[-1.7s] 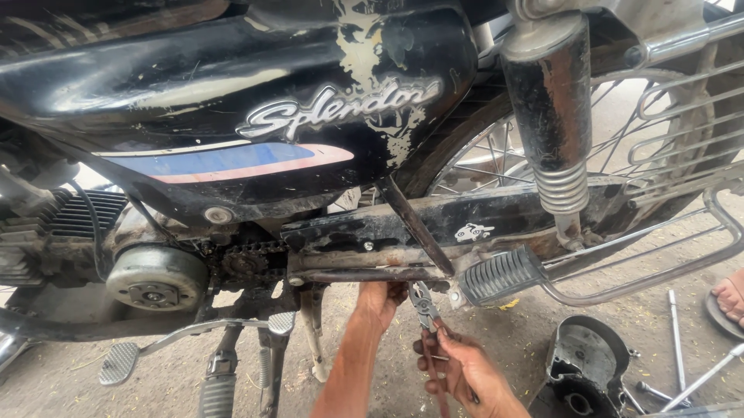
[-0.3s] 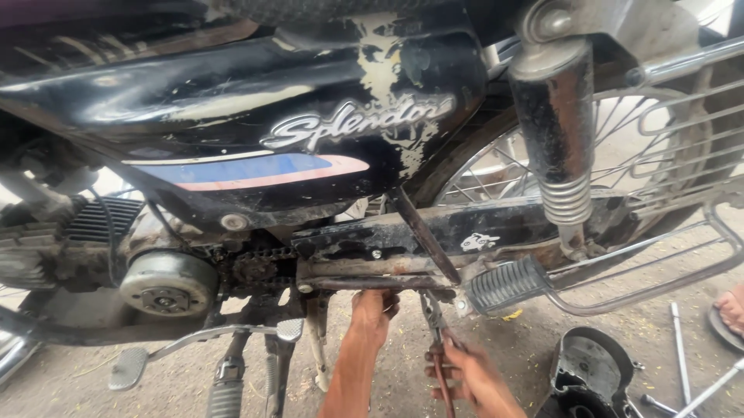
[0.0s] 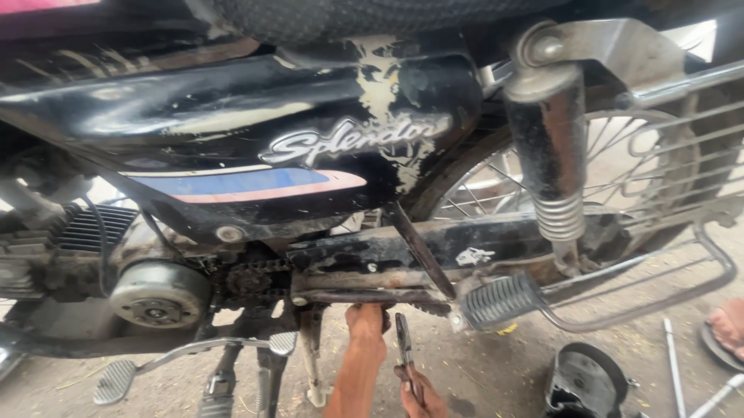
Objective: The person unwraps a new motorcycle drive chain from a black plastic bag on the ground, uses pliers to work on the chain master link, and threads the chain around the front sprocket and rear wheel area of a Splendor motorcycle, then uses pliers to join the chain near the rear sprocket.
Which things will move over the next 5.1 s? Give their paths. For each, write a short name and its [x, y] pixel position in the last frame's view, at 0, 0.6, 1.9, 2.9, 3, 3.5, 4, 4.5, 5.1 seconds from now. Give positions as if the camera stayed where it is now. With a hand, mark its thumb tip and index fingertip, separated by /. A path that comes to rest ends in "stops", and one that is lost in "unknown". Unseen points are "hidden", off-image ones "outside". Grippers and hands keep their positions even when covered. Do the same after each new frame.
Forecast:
red-handled pliers: [407, 359] [399, 341] [425, 351] [421, 355] [417, 351] stops
left hand: [376, 289]/[377, 298] [383, 293]/[382, 297] [398, 304]/[393, 301] [385, 286]/[382, 292] [385, 287]/[379, 291] [388, 285]/[386, 290] stops
right hand: [405, 383]/[402, 371] [394, 353]/[391, 336] [419, 368]/[415, 364] [434, 365]/[420, 359] [437, 362]/[420, 355] [436, 355]/[410, 357] [433, 352]/[408, 365] [434, 353]/[408, 366] [439, 358]/[410, 365]

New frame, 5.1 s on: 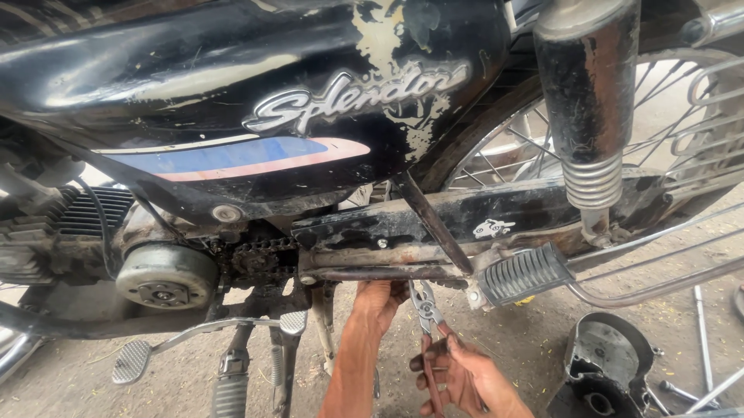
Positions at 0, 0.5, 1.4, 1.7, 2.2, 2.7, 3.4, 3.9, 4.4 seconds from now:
red-handled pliers: [429, 325] [430, 324] [429, 324] [426, 320] [429, 329] [414, 317] [413, 315] [426, 317] [437, 319]
left hand: [398, 260]/[403, 262] [398, 262]/[403, 263] [397, 260]/[400, 262] [396, 259]/[403, 261] [388, 260]/[385, 264] [391, 264]/[393, 270] [396, 264]/[389, 264] [393, 267]/[389, 267] [409, 276]/[401, 272]
right hand: [454, 334]/[424, 341] [457, 338]/[431, 330] [448, 327]/[424, 345] [431, 320]/[419, 334] [429, 358]/[423, 343] [403, 330]/[401, 314] [401, 321]/[395, 322] [419, 330]/[414, 326] [433, 331]/[425, 333]

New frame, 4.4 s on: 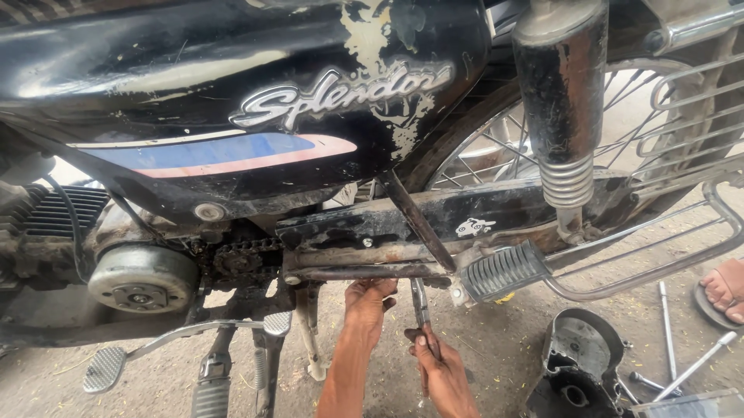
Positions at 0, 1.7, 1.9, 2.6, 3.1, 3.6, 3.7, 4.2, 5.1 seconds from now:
red-handled pliers: [424, 323] hidden [412, 322] [404, 322] [406, 320] [407, 320] [408, 324] [433, 344] [437, 329]
left hand: [396, 280]/[387, 276] [381, 277]/[376, 274] [379, 270]/[377, 272] [376, 277]/[371, 279] [381, 275]/[378, 281] [379, 279]/[377, 279] [381, 280]/[378, 280] [399, 277]/[395, 282] [415, 293]/[404, 293]

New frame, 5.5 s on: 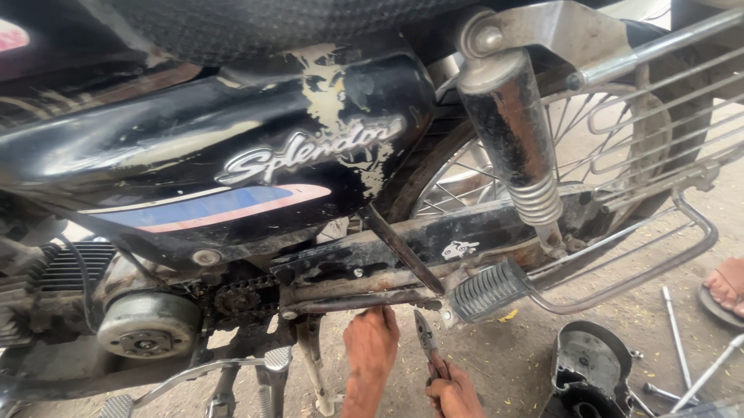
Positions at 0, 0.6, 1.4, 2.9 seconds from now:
red-handled pliers: [430, 348] [424, 351] [415, 354] [415, 355]
left hand: [387, 308]/[383, 316] [397, 309]/[384, 317] [384, 292]/[380, 297] [381, 295]/[385, 295]
right hand: [434, 384]/[430, 374] [432, 391]/[425, 369] [432, 381]/[417, 368] [434, 364]/[418, 362]

